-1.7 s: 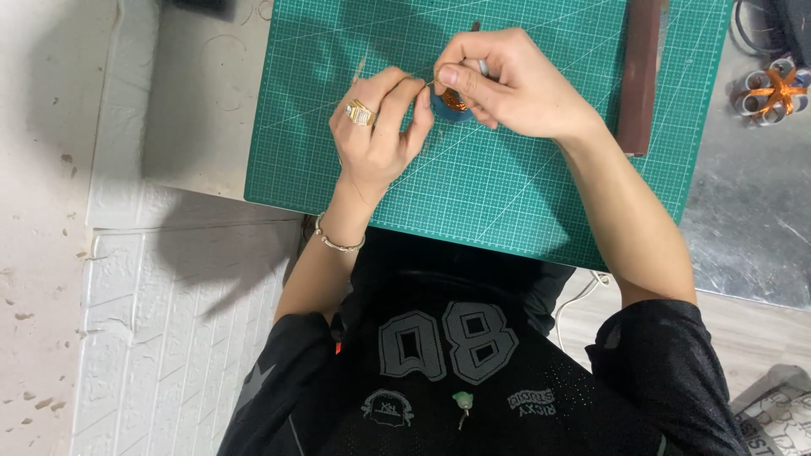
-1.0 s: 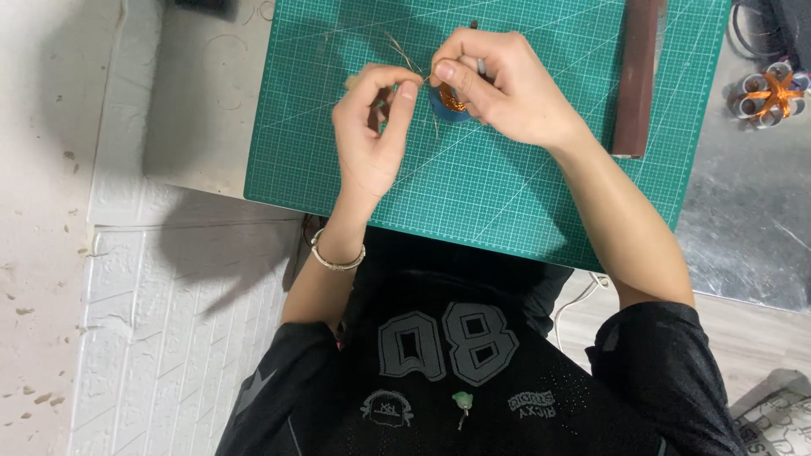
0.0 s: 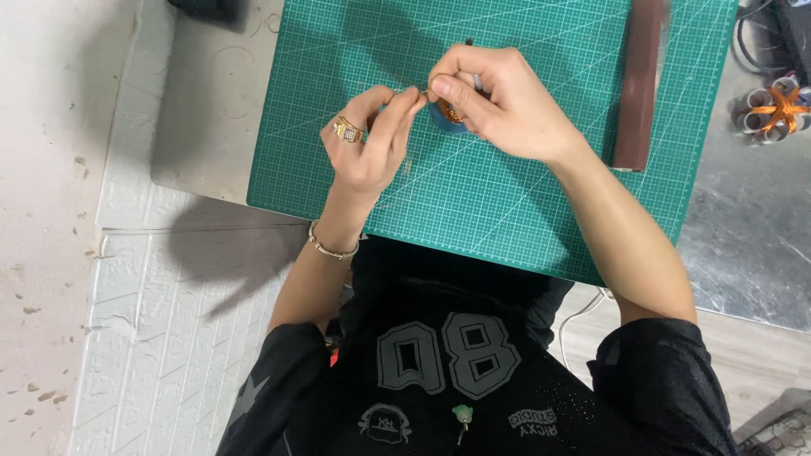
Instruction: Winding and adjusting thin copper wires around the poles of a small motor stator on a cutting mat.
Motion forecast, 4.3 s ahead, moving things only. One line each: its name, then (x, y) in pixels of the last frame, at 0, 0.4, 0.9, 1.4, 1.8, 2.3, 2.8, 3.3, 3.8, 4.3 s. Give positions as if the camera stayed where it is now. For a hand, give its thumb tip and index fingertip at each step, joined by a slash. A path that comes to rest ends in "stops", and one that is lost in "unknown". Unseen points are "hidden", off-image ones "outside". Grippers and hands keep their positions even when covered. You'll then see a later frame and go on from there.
left hand: (420, 99)/(412, 90) (419, 86)/(413, 82) (416, 93)/(410, 95) (409, 100)/(422, 125) (386, 120)/(402, 102) (412, 99)/(422, 103) (417, 96)/(427, 86) (423, 108)/(433, 99) (409, 105)/(428, 104) (413, 104)/(427, 104)
right hand: (431, 81)/(431, 101) (431, 80)/(435, 101) (427, 83)/(431, 103) (429, 83)/(435, 103) (428, 84)/(432, 101) (427, 86)/(430, 106) (426, 87)/(426, 99) (427, 86)/(414, 84) (710, 76)/(643, 120) (430, 119)/(434, 130)

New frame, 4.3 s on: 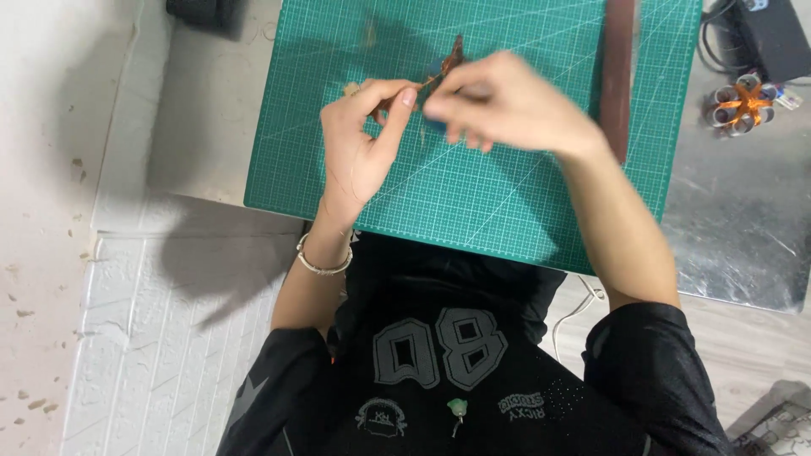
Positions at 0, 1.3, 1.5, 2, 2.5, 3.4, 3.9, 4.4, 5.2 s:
left hand: (409, 94)/(422, 96) (410, 88)/(418, 94) (404, 89)/(411, 87) (406, 90)/(419, 82) (410, 80)/(421, 75) (413, 101)/(412, 83) (419, 102)/(417, 75) (404, 98)/(410, 85) (417, 85)/(416, 99)
right hand: (424, 109)/(428, 122) (510, 61)/(526, 82) (515, 46)/(524, 58) (512, 37)/(501, 43) (463, 107)/(477, 37) (433, 76)/(433, 81) (431, 76)/(433, 87) (433, 78)/(429, 82) (433, 85)/(434, 93)

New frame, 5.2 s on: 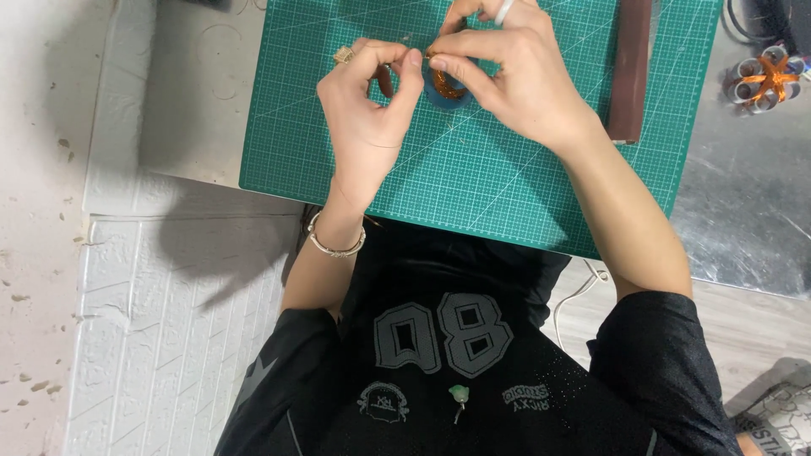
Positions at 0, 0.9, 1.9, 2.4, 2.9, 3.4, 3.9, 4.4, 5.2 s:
thin copper wire strands: (424, 56) (427, 54) (425, 60) (425, 58) (423, 58) (406, 61) (408, 62) (416, 64) (421, 59)
left hand: (417, 55)/(416, 70) (386, 49)/(418, 51) (421, 63)/(417, 53) (415, 60)/(413, 61) (416, 60)/(412, 82) (380, 91)/(395, 87) (387, 214)/(410, 217) (412, 94)/(407, 66) (430, 93)/(412, 62)

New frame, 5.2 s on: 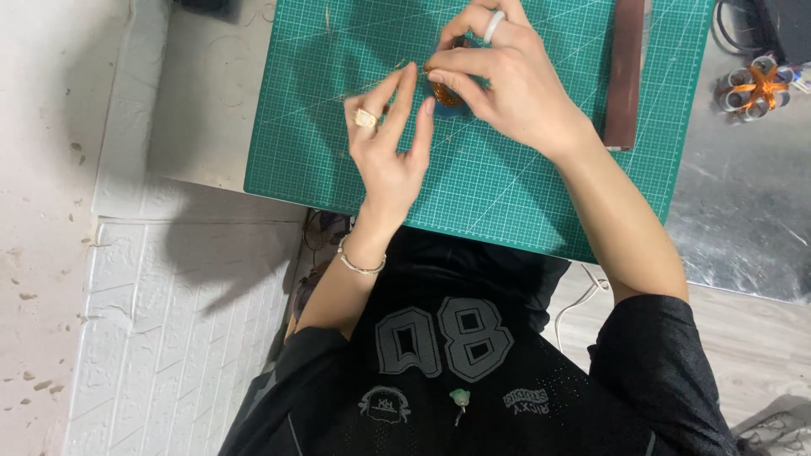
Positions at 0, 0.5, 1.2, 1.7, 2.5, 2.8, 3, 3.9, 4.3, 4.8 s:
left hand: (429, 101)/(413, 71) (424, 101)/(415, 64) (427, 107)/(411, 71) (404, 97)/(411, 70) (420, 75)/(421, 75) (415, 75)/(416, 78) (415, 72)/(413, 82) (313, 136)/(306, 140) (404, 76)/(418, 76) (413, 63)/(421, 66)
right hand: (426, 71)/(429, 74) (425, 68)/(432, 78) (434, 63)/(434, 80) (429, 65)/(434, 82) (431, 65)/(436, 81) (431, 64)/(442, 89) (431, 62)/(441, 85) (429, 66)/(433, 74) (432, 69)/(435, 80) (431, 74)/(435, 80)

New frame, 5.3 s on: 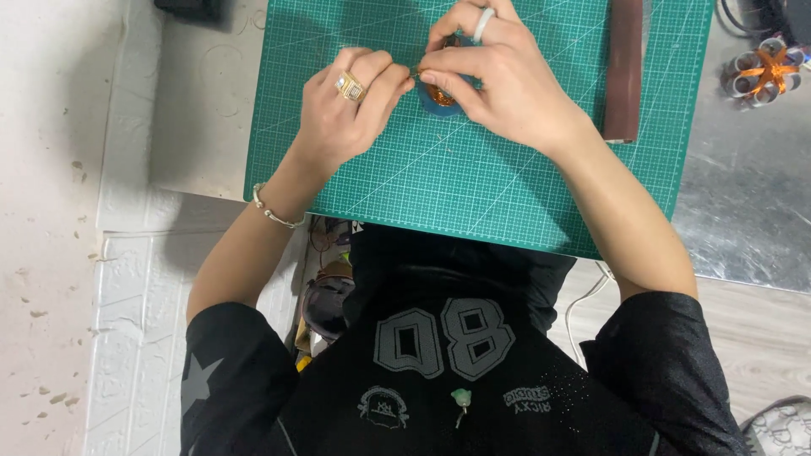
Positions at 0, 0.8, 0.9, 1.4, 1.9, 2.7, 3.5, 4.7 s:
thin copper wire strands: (414, 72) (410, 76) (404, 75) (397, 73) (419, 67) stops
left hand: (410, 73)/(401, 72) (396, 71)/(406, 94) (384, 71)/(395, 81) (402, 136)/(408, 121) (399, 64)/(412, 69) (413, 75)/(400, 68) (400, 62)/(405, 90) (415, 85)/(410, 64)
right hand: (418, 71)/(426, 82) (421, 66)/(430, 83) (421, 70)/(422, 80) (421, 70)/(426, 83) (421, 71)/(439, 91) (421, 69)/(423, 74) (420, 70)/(432, 87) (422, 74)/(425, 78)

